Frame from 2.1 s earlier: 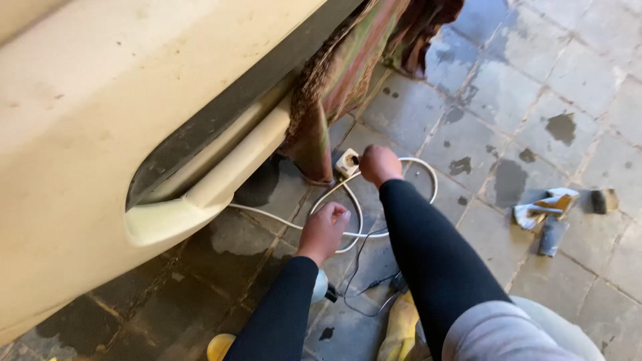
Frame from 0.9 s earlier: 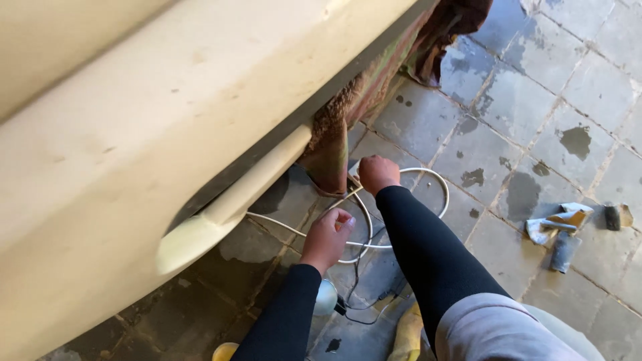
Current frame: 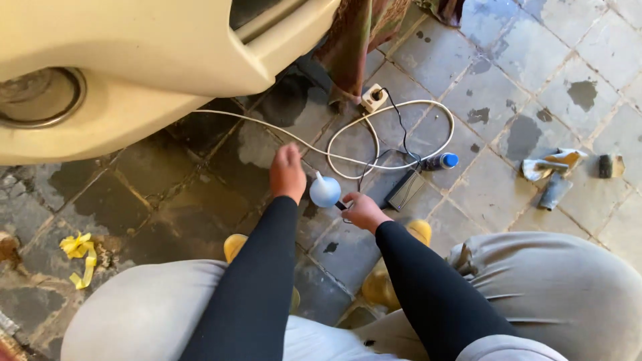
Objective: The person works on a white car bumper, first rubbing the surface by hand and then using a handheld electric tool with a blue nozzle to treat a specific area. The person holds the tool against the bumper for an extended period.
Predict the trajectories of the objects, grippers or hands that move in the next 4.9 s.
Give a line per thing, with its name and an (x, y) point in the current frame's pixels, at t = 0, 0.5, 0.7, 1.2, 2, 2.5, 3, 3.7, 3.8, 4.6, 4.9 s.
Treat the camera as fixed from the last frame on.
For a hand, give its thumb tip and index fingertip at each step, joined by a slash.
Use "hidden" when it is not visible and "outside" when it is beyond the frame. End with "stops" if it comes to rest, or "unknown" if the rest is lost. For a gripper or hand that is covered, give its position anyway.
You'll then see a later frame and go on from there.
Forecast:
handheld electric tool with blue funnel nozzle: (325, 192) (319, 185) (316, 174) (305, 206) (295, 191) (298, 184) (315, 153) (323, 173) (322, 176) (329, 143) (329, 143)
left hand: (293, 146)/(297, 150) (280, 163)/(295, 172) (305, 152)/(304, 152) (298, 120)/(313, 147) (244, 112)/(273, 139) (251, 112)/(268, 127) (271, 134)/(298, 140) (277, 137)/(290, 145) (281, 137)/(293, 146) outside unknown
right hand: (343, 214)/(345, 203) (338, 198)/(339, 205) (338, 185)/(342, 193) (330, 192)/(342, 191) (308, 193)/(316, 196) (305, 196)/(311, 201) (328, 176)/(335, 180) (339, 190)/(343, 192) (337, 192)/(341, 193) (313, 56)/(334, 15) unknown

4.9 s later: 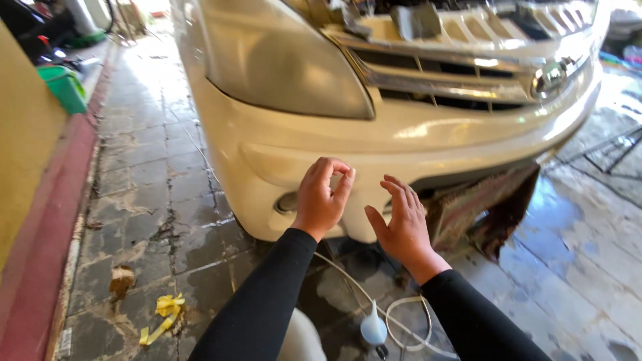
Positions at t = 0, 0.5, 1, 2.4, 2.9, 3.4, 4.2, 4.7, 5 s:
left hand: (353, 172)/(346, 175) (301, 108)/(297, 111) (218, 92)/(213, 91) (306, 119)/(305, 108) outside outside outside outside outside
right hand: (365, 209)/(381, 181) (326, 125)/(340, 75) (238, 82)/(256, 13) (350, 115)/(345, 145) (295, 73)/(305, 21) outside (233, 39)/outside outside outside

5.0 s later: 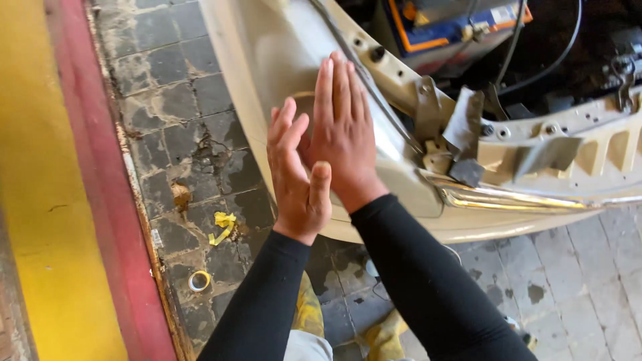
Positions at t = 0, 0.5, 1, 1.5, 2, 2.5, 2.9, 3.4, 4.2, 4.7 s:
left hand: (324, 168)/(307, 118) (379, 220)/(355, 171) (410, 262)/(392, 212) (352, 232)/(327, 182) (232, 201)/(213, 167) (264, 223)/(242, 183) (303, 245)/(291, 204) (336, 265)/(325, 220) (301, 180)/(262, 177) (391, 227)/(396, 197)
right hand: (304, 109)/(326, 62) (340, 163)/(374, 133) (379, 219)/(399, 198) (336, 193)/(344, 156) unknown

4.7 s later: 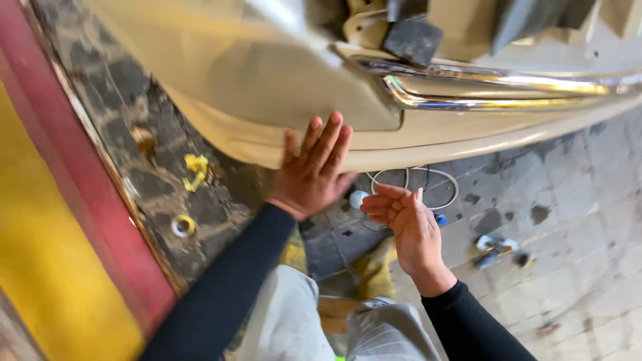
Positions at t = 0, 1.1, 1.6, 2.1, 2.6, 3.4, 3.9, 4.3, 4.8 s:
left hand: (357, 164)/(350, 125) (304, 163)/(344, 156) (370, 159)/(412, 127) outside (102, 58)/outside (155, 140)/(106, 79) (275, 158)/(234, 93) (271, 170)/(211, 109) (134, 110)/(45, 42)
right hand: (425, 194)/(380, 182) (454, 213)/(413, 194) (444, 173)/(402, 148) (254, 94)/(279, 14) outside (217, 128)/(183, 85) (346, 154)/(325, 124) (329, 142)/(301, 126) outside

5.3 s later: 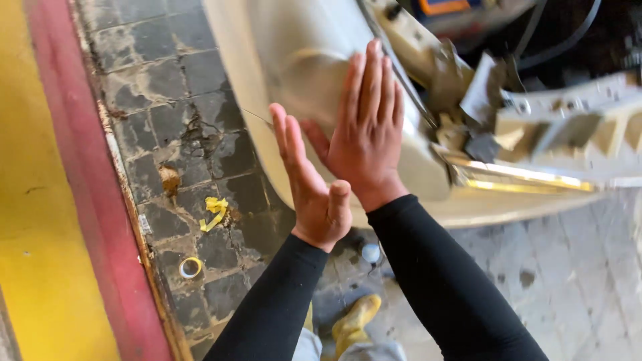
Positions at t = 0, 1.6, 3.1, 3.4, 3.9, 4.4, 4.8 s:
left hand: (341, 185)/(289, 120) (289, 189)/(237, 135) (386, 263)/(371, 238) (369, 249)/(350, 220) (363, 250)/(347, 219) (413, 281)/(409, 248) (423, 308)/(426, 276)

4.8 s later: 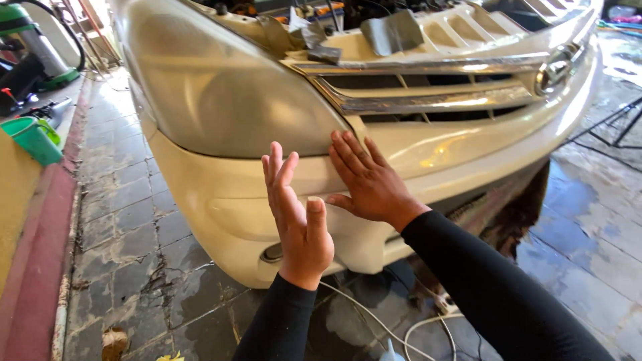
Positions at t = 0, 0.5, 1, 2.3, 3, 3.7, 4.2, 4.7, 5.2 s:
handheld electric tool with blue funnel nozzle: (391, 355) (391, 355) (391, 355) outside outside outside outside outside outside
left hand: (317, 201)/(297, 153) (403, 272)/(394, 240) (425, 318)/(417, 316) outside outside outside outside outside (379, 325)/(380, 344)
right hand: (328, 205)/(332, 147) (419, 232)/(417, 220) outside outside outside outside outside outside outside

